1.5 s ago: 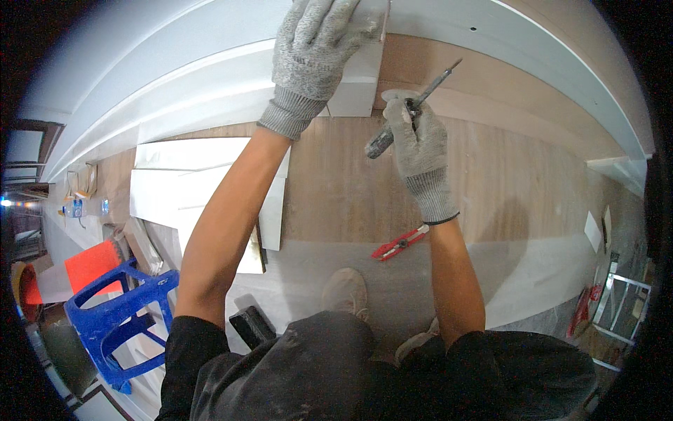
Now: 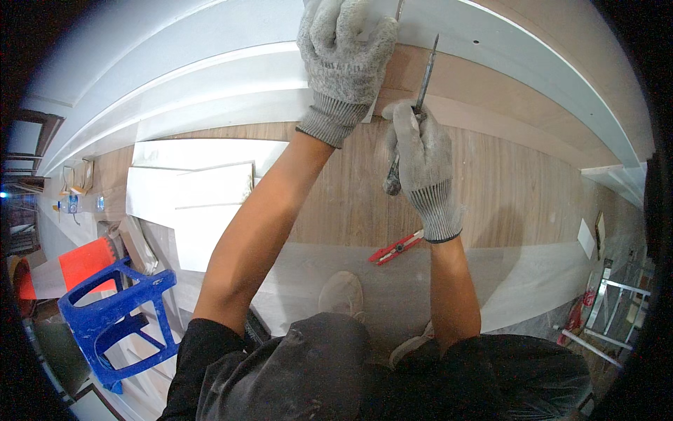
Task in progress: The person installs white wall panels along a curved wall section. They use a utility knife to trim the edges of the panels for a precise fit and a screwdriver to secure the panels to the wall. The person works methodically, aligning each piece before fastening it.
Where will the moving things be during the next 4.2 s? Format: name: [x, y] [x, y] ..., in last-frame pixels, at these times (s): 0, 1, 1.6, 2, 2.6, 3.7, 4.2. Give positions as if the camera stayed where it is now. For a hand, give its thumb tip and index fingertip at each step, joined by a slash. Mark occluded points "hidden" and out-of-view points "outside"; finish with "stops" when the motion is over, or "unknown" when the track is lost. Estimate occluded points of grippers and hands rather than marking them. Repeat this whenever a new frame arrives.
screwdriver with worn dark handle: [413, 118] [429, 140] [426, 152] [426, 159] [424, 174] [423, 155] [437, 162]
small metal screw: [436, 41] [449, 66] [448, 73] [443, 76] [426, 91] [438, 90] hidden
left hand: [381, 32]/[393, 17] [390, 69]/[392, 33] [396, 81]/[391, 33] [397, 79]/[387, 26] [395, 79]/[386, 26] [372, 69]/[372, 34] [341, 67]/[360, 29]
right hand: [401, 112]/[391, 117] [422, 124]/[407, 134] [419, 135]/[403, 145] [421, 143]/[405, 152] [422, 173]/[410, 158] [425, 154]/[409, 142] [445, 154]/[427, 143]

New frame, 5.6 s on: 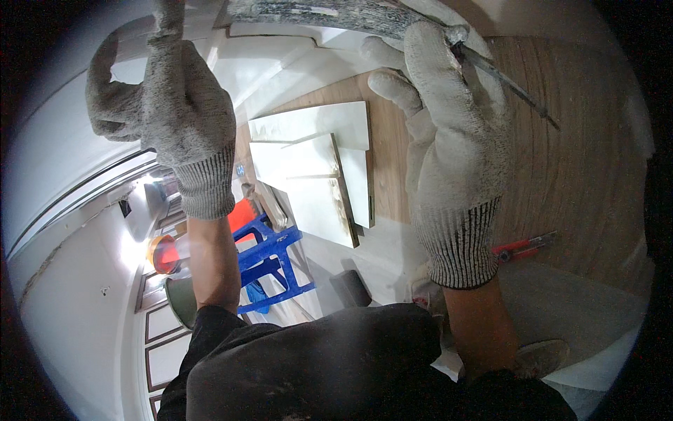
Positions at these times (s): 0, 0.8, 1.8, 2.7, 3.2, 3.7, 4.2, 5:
screwdriver with worn dark handle: [405, 26] [411, 43] [317, 132] [290, 116] [294, 108] [345, 104] [344, 108] [342, 102]
small metal screw: [553, 123] [540, 153] hidden hidden hidden hidden hidden hidden
left hand: [194, 53]/[180, 23] [186, 54]/[176, 23] [150, 60]/[164, 19] [155, 49]/outside [162, 45]/outside [180, 52]/outside [179, 43]/outside [178, 50]/outside
right hand: [415, 55]/[410, 19] [356, 140]/[348, 106] [275, 112]/[303, 93] [227, 87]/[266, 54] [245, 78]/[284, 64] [288, 63]/[315, 47] [275, 70]/[313, 51] [275, 67]/[315, 50]

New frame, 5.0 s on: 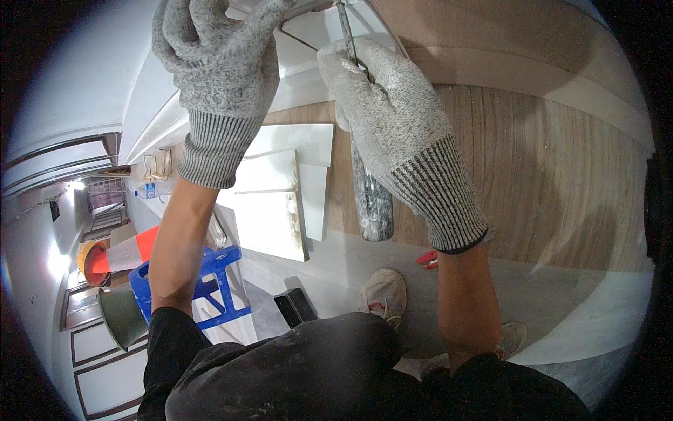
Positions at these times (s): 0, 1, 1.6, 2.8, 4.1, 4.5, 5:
screwdriver with worn dark handle: [362, 111] [392, 116] [420, 63] hidden [461, 157] [420, 168] [421, 141]
small metal screw: hidden hidden outside hidden [435, 18] [391, 23] outside
left hand: [223, 23]/outside [279, 24]/outside [346, 34]/outside [400, 26]/outside [386, 36]/outside [375, 34]/outside [411, 48]/outside
right hand: [330, 69]/[343, 68] [368, 85]/[364, 81] [383, 26]/[375, 17] unknown

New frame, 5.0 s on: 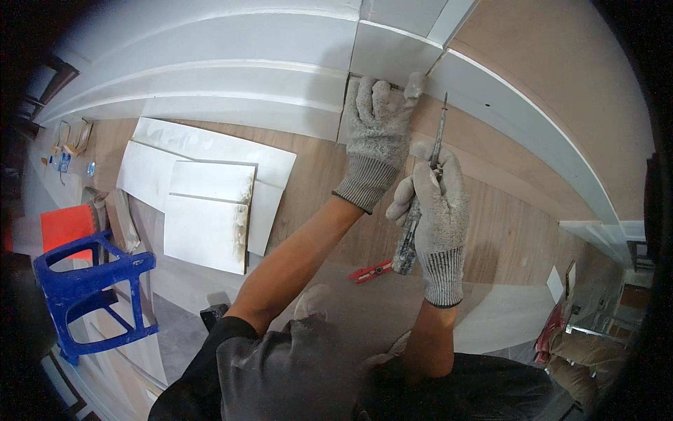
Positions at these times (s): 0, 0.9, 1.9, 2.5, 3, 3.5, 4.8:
screwdriver with worn dark handle: [427, 184] [398, 165] [390, 156] [385, 156] [383, 155] [383, 153] [375, 149]
small metal screw: [446, 98] [410, 80] [400, 71] stops
left hand: [404, 127]/[414, 81] [405, 118]/[391, 84] [399, 118]/[375, 81] [380, 126]/[377, 105] [395, 128]/[397, 113] [407, 130]/[408, 118] [379, 81]/[398, 100]
right hand: [427, 163]/[416, 149] [402, 148]/[390, 137] [394, 131]/[383, 126] [394, 126]/[378, 120] [391, 124]/[374, 119] [393, 120]/[373, 113] [386, 114]/[362, 118]

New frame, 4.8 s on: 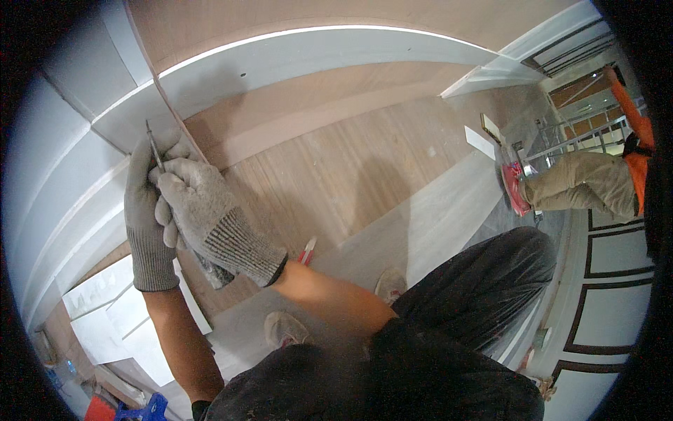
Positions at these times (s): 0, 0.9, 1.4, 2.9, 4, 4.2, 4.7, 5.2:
screwdriver with worn dark handle: [179, 205] [186, 199] [184, 195] [185, 186] [180, 185] [183, 183] [180, 186] [183, 181]
left hand: [146, 146]/[173, 144] [150, 129]/[173, 139] [154, 140]/[185, 144] [158, 132]/[184, 141] [157, 128]/[181, 143] [162, 128]/[186, 139] [158, 129]/[183, 139] [155, 127]/[181, 133]
right hand: [160, 173]/[154, 190] [190, 242]/[197, 232] [211, 211]/[182, 228] [214, 188]/[172, 204] [188, 212]/[190, 214] [189, 202]/[181, 212] [187, 203]/[180, 219] [200, 181]/[175, 196]

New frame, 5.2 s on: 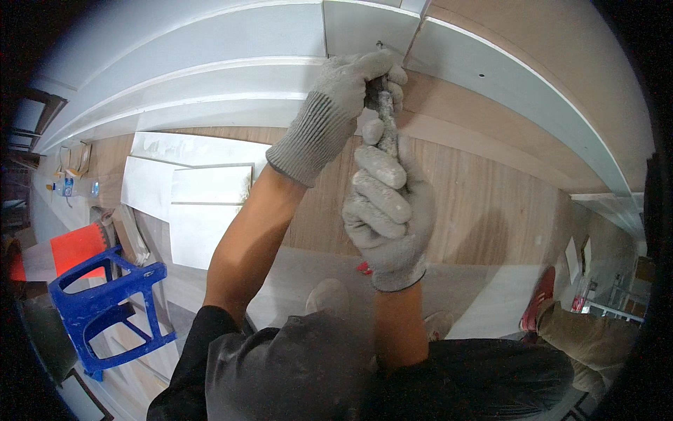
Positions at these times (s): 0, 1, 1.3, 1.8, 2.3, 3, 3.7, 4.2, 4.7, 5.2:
left hand: [386, 55]/[401, 79] [387, 58]/[395, 85] [387, 57]/[403, 81] [389, 55]/[401, 80] [391, 61]/[398, 85] [393, 70]/[401, 90] [396, 63]/[406, 90] [392, 61]/[401, 90] [390, 65]/[404, 89] [384, 62]/[405, 90]
right hand: [406, 134]/[386, 129] [377, 133]/[357, 140] [404, 130]/[365, 123] [402, 138]/[358, 134] [379, 132]/[355, 138] [388, 139]/[359, 141] [396, 139]/[364, 133] [375, 137]/[356, 143] [397, 136]/[365, 140] [407, 143]/[368, 139]

